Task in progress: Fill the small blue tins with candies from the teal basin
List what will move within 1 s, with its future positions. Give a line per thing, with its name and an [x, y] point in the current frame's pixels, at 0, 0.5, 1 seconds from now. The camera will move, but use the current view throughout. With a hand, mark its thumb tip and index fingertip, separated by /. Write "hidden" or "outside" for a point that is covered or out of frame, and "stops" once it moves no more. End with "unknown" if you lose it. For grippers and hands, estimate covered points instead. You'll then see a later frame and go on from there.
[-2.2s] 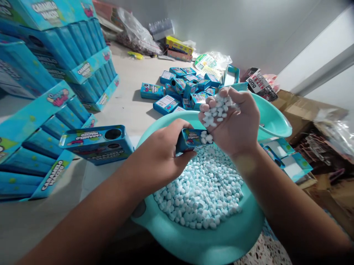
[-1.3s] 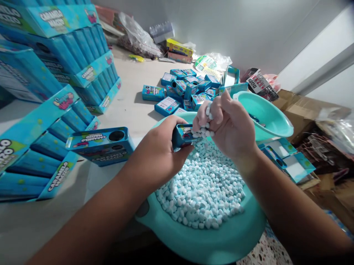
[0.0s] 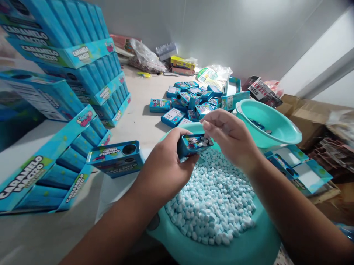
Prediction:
right hand: [202, 124]/[204, 129] [196, 138]/[200, 144] [193, 142]/[205, 145]

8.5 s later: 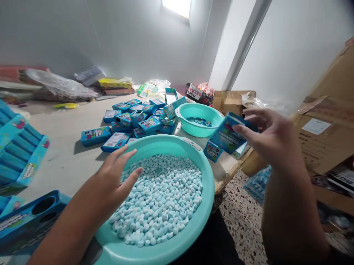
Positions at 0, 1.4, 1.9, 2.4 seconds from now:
small blue candy tin: [232, 133] [216, 157] stops
left hand: [141, 169]/[137, 152] outside unknown

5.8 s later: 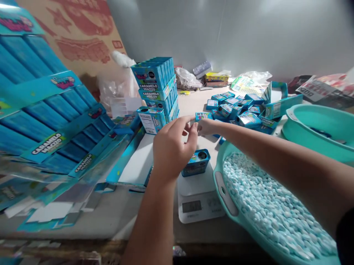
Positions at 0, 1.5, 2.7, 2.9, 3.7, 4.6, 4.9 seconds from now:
small blue candy tin: [196, 163] [196, 163] [196, 163] [196, 163] [196, 163] [204, 156] [205, 164]
left hand: [196, 126]/[196, 118] [211, 139]/[203, 147] [207, 138]/[198, 147] [204, 137]/[197, 146] [209, 140]/[201, 147] [219, 155]/[210, 150] [212, 145]/[205, 143]

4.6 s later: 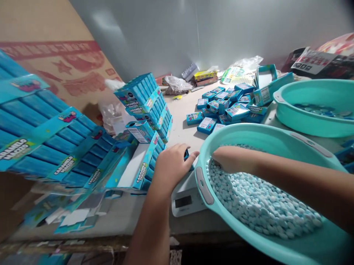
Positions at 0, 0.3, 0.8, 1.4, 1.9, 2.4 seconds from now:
small blue candy tin: [186, 155] [182, 163] stops
left hand: [198, 152]/[192, 149] [181, 146]/[180, 145] [176, 148]/[179, 149] [177, 148]/[178, 151] [176, 147]/[178, 151] [189, 150]/[186, 144]

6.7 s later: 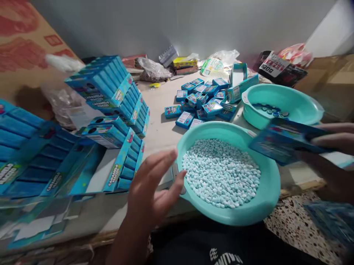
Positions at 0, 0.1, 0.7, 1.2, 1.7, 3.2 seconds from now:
small blue candy tin: hidden [222, 142] [153, 158] [152, 158] [152, 158] [165, 157]
left hand: [179, 176]/[171, 154] [187, 171]/[162, 133] [160, 166]/[146, 150] [136, 166]/[142, 151] [141, 164]/[143, 152] [165, 163]/[161, 151]

